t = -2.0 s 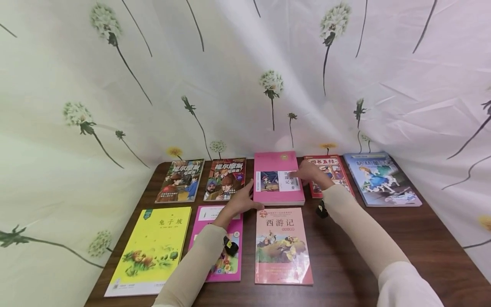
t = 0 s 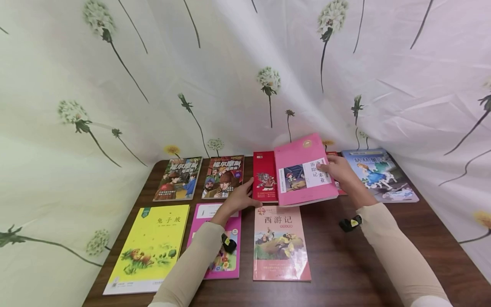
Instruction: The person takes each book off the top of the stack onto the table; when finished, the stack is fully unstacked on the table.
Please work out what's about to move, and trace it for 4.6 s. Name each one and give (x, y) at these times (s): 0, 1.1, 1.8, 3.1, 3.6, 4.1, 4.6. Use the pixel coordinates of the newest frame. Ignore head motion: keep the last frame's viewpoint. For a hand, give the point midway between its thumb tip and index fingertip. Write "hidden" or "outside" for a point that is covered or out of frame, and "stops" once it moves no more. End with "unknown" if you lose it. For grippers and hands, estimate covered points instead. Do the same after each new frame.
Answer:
pink Tom Sawyer book: (305, 172) (338, 192) (351, 214) (352, 240) (349, 243) stops
right hand: (308, 162) (348, 183) (360, 203) (358, 230) stops

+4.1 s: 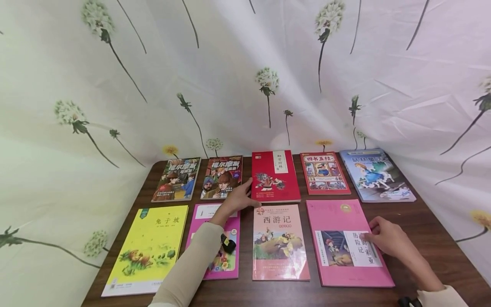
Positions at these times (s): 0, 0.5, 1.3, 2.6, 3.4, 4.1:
right hand: (357, 232) (355, 230) (308, 189) (279, 176) (283, 177) (286, 167)

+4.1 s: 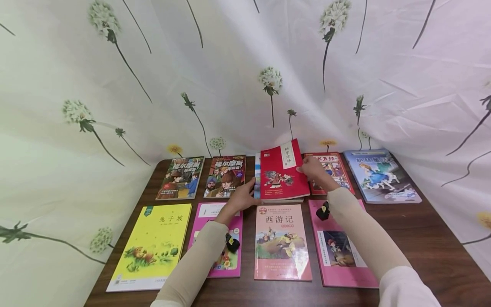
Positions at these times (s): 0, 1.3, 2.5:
red book with white title strip: (283, 171) (309, 166) (364, 177)
right hand: (289, 166) (316, 158) (378, 169)

